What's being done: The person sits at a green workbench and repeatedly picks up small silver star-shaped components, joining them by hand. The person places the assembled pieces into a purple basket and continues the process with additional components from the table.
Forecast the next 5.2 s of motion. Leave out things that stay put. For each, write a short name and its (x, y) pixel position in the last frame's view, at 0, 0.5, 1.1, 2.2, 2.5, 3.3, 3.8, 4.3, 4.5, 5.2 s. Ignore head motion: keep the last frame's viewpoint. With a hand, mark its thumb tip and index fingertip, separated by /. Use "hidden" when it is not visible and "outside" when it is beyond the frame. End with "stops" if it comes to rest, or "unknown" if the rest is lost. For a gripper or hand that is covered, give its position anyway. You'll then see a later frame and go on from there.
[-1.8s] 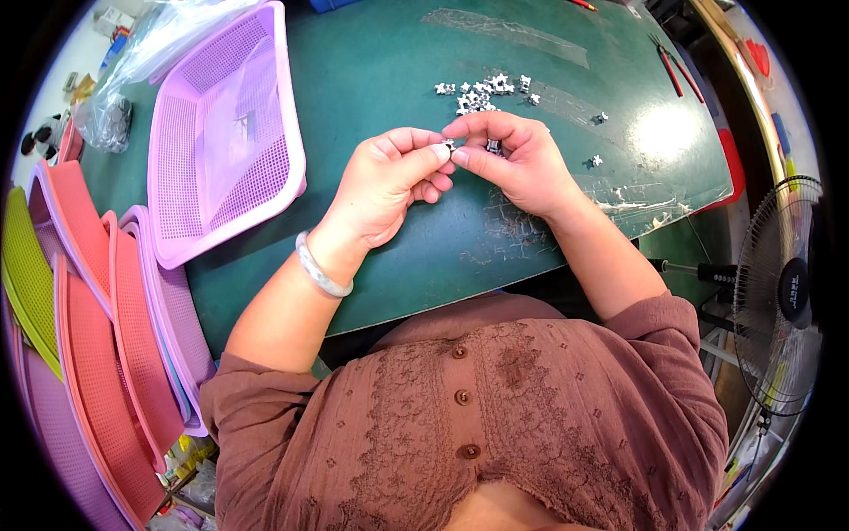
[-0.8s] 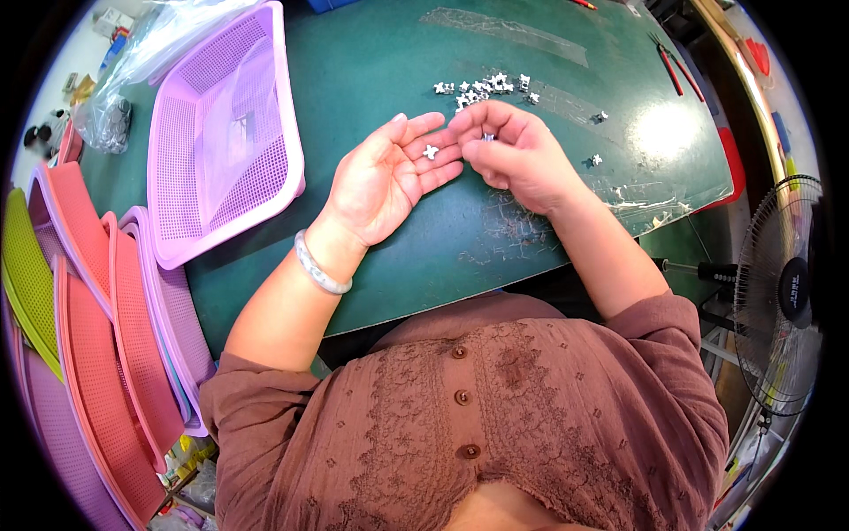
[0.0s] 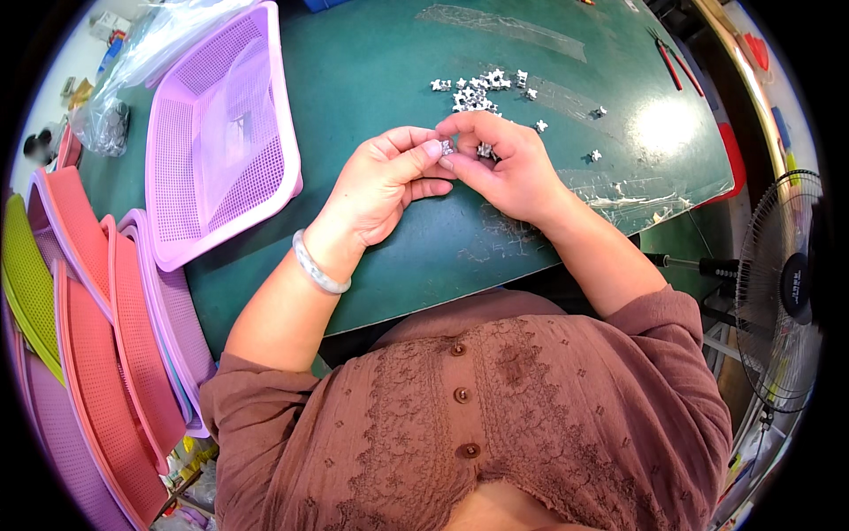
left hand: (433, 142)/(449, 140) (430, 138)/(447, 149) (446, 156)/(444, 133) (433, 133)/(442, 132) (442, 139)/(450, 137) (429, 145)/(437, 142) (442, 155)/(450, 151) (440, 156)/(448, 151) stops
right hand: (451, 158)/(447, 135) (452, 158)/(450, 138) (461, 157)/(456, 128) (485, 94)/(481, 95) (316, 48)/(303, 51) (240, 217)/(234, 207) (591, 4)/outside (585, 9)/(577, 1) (590, 13)/(583, 6) (591, 12)/(586, 5)

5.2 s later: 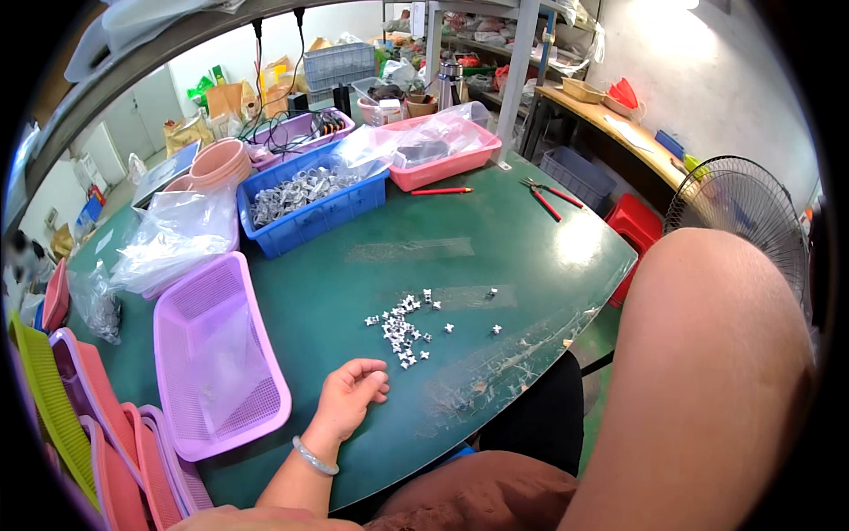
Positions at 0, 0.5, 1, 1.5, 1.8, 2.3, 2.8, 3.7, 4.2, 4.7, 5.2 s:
small silver star-shaped component: (369, 321) (369, 321) (369, 321) (369, 321) (369, 321) (363, 322) (354, 354) (357, 356) (357, 355) stops
left hand: (380, 374)/(385, 367) (377, 375)/(382, 368) (375, 375)/(380, 368) (358, 373)/(361, 365) (371, 360)/(378, 355) (360, 358)/(368, 355) (350, 351)/(361, 353) (357, 356)/(366, 350) (364, 362)/(360, 349) (363, 361)/(361, 347) (354, 356)/(358, 343)
right hand: (460, 213)/(456, 206) (464, 217)/(459, 208) (471, 194)/(469, 188) (352, 490)/(314, 478) (416, 283)/(405, 274) (374, 322)/(369, 311) (372, 352)/(365, 342) (371, 355)/(364, 345) (372, 356)/(364, 343) (372, 356)/(364, 342) (383, 323)/(378, 309)

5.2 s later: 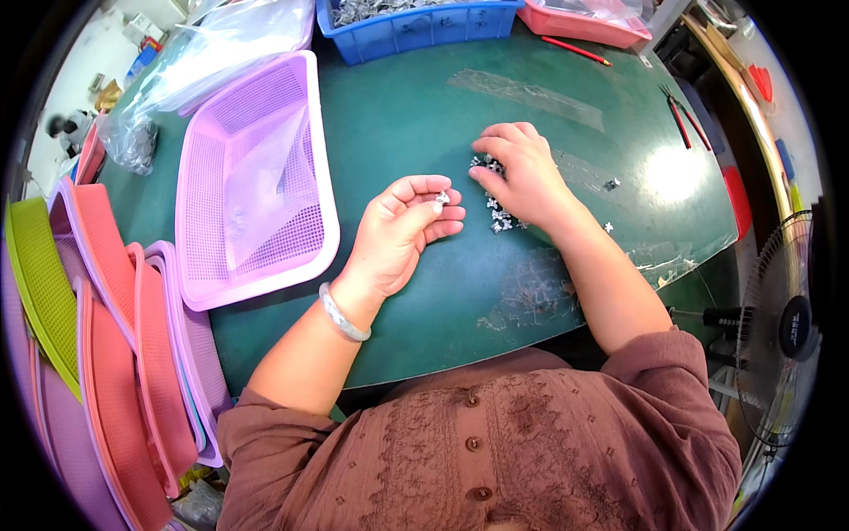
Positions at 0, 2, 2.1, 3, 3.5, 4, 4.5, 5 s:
small silver star-shaped component: (442, 198) hidden hidden hidden (419, 213) (417, 212) (429, 229) (426, 232)
left hand: (439, 200)/(448, 184) (437, 197)/(448, 199) (437, 197)/(448, 199) (444, 202)/(446, 193) (453, 211)/(450, 193) (445, 207)/(445, 193) (432, 205)/(441, 193) (434, 200)/(443, 195)
right hand: (482, 169)/(480, 151) (461, 206)/(452, 190) (461, 204)/(452, 190) (460, 205)/(452, 190) (462, 206)/(455, 177) (498, 156)/(488, 142) (483, 179)/(485, 167) (477, 171)/(471, 159)

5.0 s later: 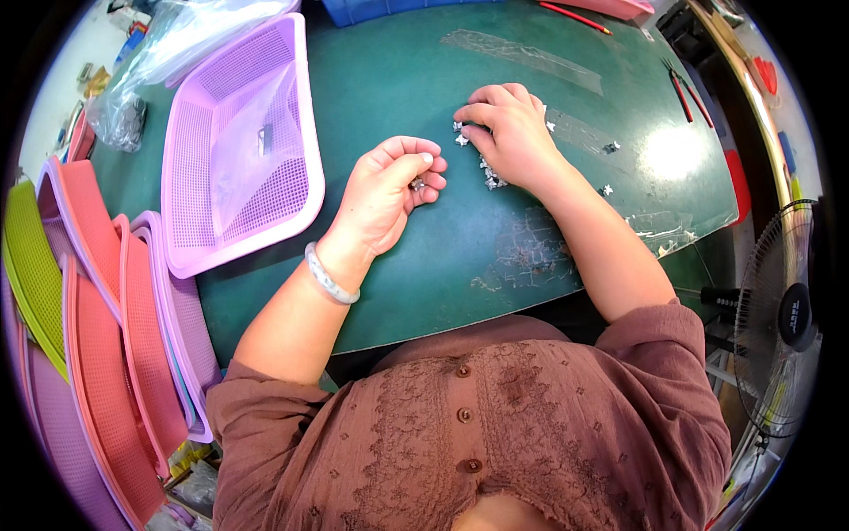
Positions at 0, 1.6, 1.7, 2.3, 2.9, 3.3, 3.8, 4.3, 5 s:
small silver star-shaped component: (458, 126) (442, 150) (442, 150) (443, 149) (446, 150) (444, 153) (442, 155) (420, 174) hidden
small silver star-shaped component: hidden hidden hidden hidden hidden hidden hidden (460, 141) (443, 149)
right hand: (471, 129)/(465, 117) (457, 148)/(447, 149) (457, 149)/(447, 149) (456, 152)/(448, 150) (460, 150)/(454, 142) (461, 150)/(455, 144) (459, 152)/(454, 147) (479, 131)/(478, 122) (458, 158)/(453, 142)

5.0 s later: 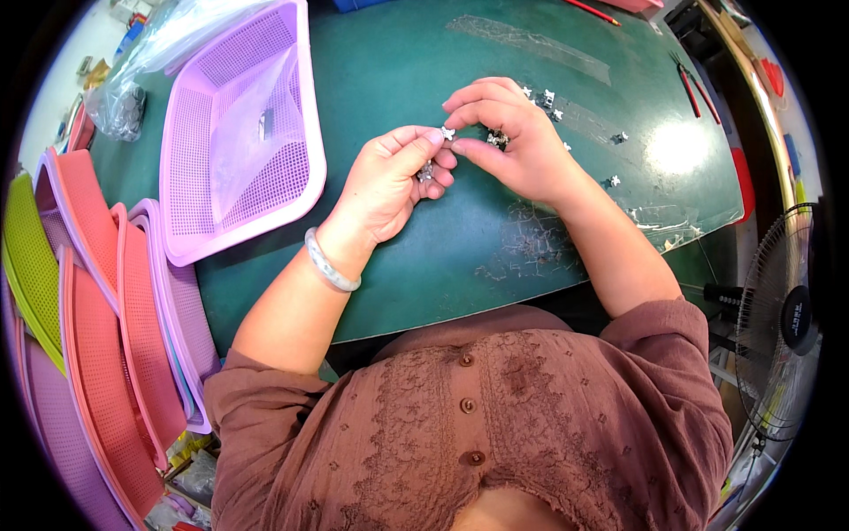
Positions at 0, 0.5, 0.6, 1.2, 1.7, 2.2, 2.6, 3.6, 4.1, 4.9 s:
small silver star-shaped component: hidden hidden hidden hidden hidden hidden hidden hidden (483, 124) (450, 135)

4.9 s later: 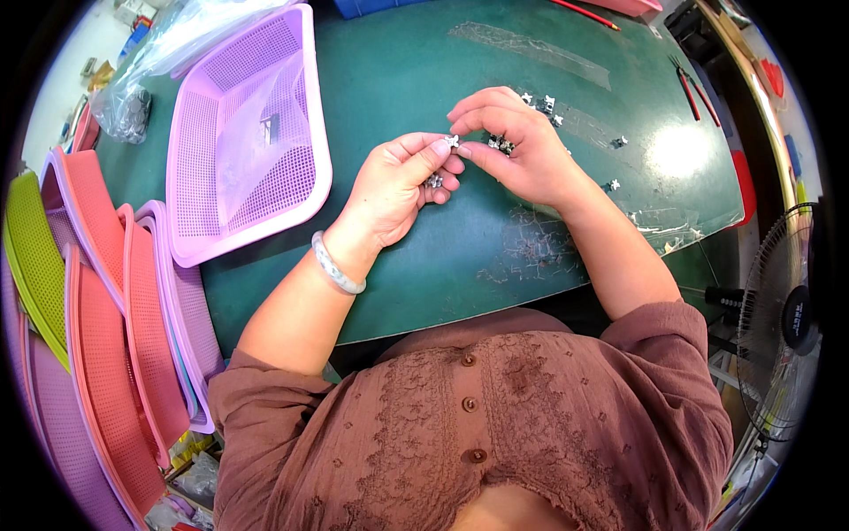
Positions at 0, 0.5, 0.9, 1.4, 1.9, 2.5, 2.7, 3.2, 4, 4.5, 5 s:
small silver star-shaped component: hidden hidden hidden hidden hidden hidden hidden hidden (492, 150) (460, 146) (458, 145)
left hand: (442, 141)/(458, 150) (443, 144)/(459, 149) (446, 148)/(457, 146) (453, 152)/(452, 145) (457, 156)/(448, 145) (456, 157)/(447, 147) (455, 157)/(447, 146) (433, 147)/(439, 137) (441, 150)/(450, 147) stops
right hand: (469, 148)/(466, 133) (469, 148)/(466, 134) (467, 148)/(465, 134) (467, 149)/(462, 133) (469, 149)/(463, 137) (472, 148)/(464, 135) (497, 124)/(484, 114) (509, 148)/(495, 145) (507, 148)/(497, 141) (475, 153)/(472, 137) (471, 154)/(469, 138)

